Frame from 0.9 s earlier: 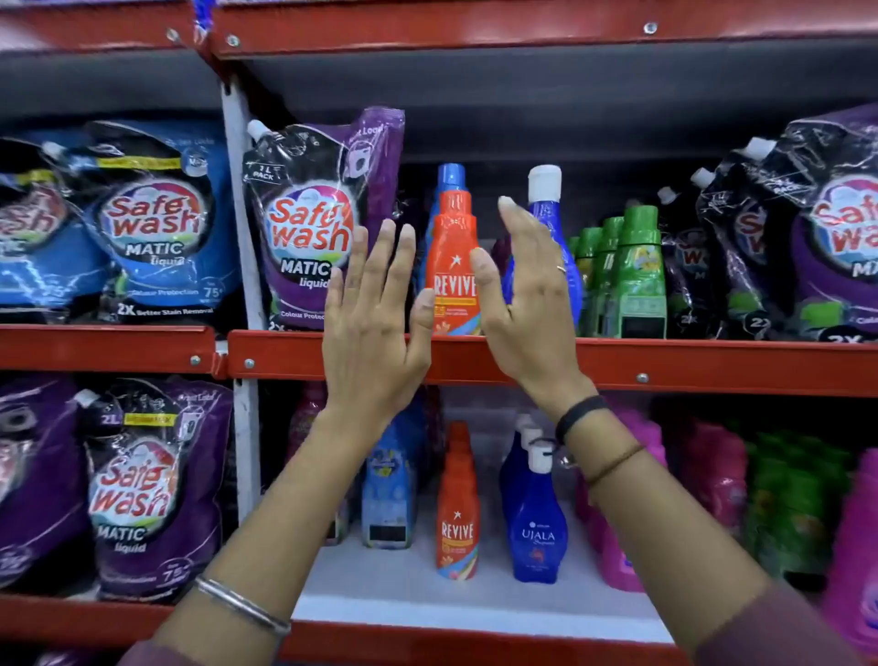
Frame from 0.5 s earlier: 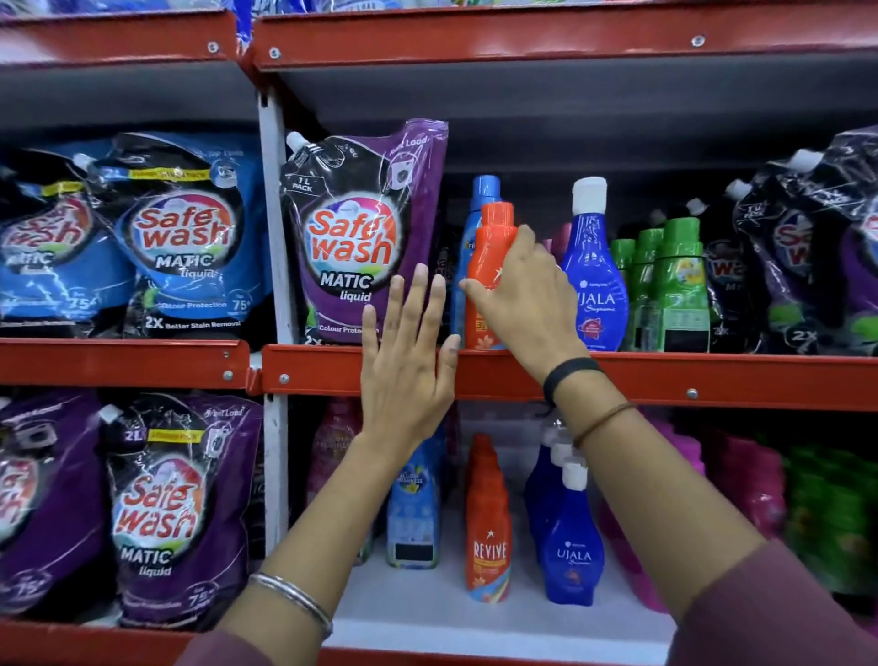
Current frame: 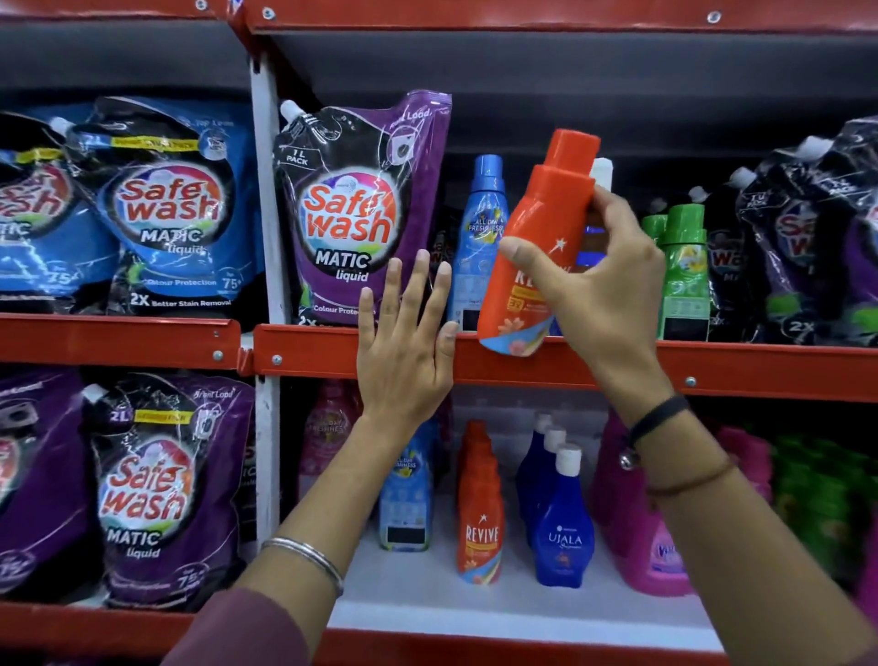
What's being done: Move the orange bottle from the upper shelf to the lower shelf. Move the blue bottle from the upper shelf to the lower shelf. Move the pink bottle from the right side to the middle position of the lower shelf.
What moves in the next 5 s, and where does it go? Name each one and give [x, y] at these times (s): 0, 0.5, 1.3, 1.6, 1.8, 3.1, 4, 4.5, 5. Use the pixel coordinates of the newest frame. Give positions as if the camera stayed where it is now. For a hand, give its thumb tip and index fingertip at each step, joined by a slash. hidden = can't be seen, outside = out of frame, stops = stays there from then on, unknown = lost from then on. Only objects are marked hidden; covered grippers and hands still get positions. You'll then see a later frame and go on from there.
orange Revive bottle: [539, 247] [512, 490] [488, 555] stops
blue Ujala bottle with white cap: [593, 250] [593, 250] [593, 250] [593, 250] [593, 250] [632, 450] [575, 558] stops
left hand: [448, 315]/[438, 263] [445, 330]/[442, 275] [446, 326]/[443, 277] [472, 320]/[459, 267] [513, 309]/[498, 254] [521, 318]/[513, 266] [521, 317]/[517, 268] [585, 312]/[580, 254] [590, 315]/[586, 262]
right hand: [504, 232]/[570, 185] [486, 490]/[524, 424] [466, 557]/[501, 509] [528, 489]/[553, 458] [611, 360]/[632, 337] [635, 469]/[645, 416] [575, 566]/[584, 522] [747, 508]/[766, 483] [873, 569]/outside

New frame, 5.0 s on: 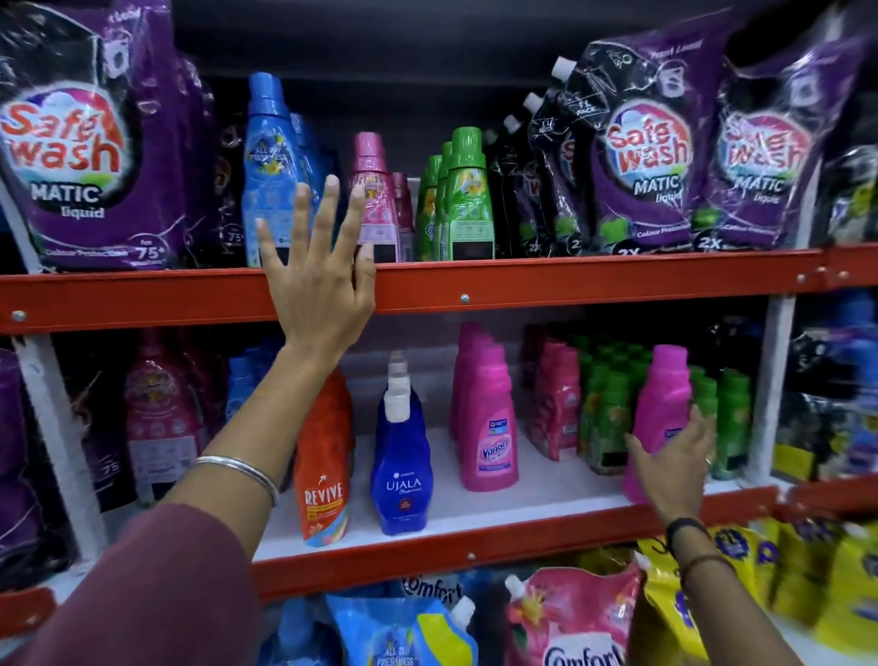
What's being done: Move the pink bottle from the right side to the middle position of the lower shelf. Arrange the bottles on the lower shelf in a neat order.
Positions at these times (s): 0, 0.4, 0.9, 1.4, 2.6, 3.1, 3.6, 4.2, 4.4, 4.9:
pink Vanish bottle: [661, 419] [652, 421] [526, 410] [494, 439] [501, 438] stops
left hand: [364, 242]/[354, 188] [361, 242]/[354, 188] [361, 244]/[353, 190] [364, 244]/[357, 191] [486, 444]/[474, 419] [487, 441]/[476, 416] [382, 464]/[383, 429] [369, 471]/[386, 435] [370, 467]/[386, 435] [270, 490]/[289, 450]
right hand: [630, 439]/[697, 411] [623, 441]/[679, 419] [492, 428]/[555, 401] [463, 456]/[525, 434] [554, 447]/[523, 439] [559, 446]/[532, 440] [451, 479]/[435, 455] [457, 468]/[428, 459] [456, 468]/[429, 459] [362, 503]/[358, 473]

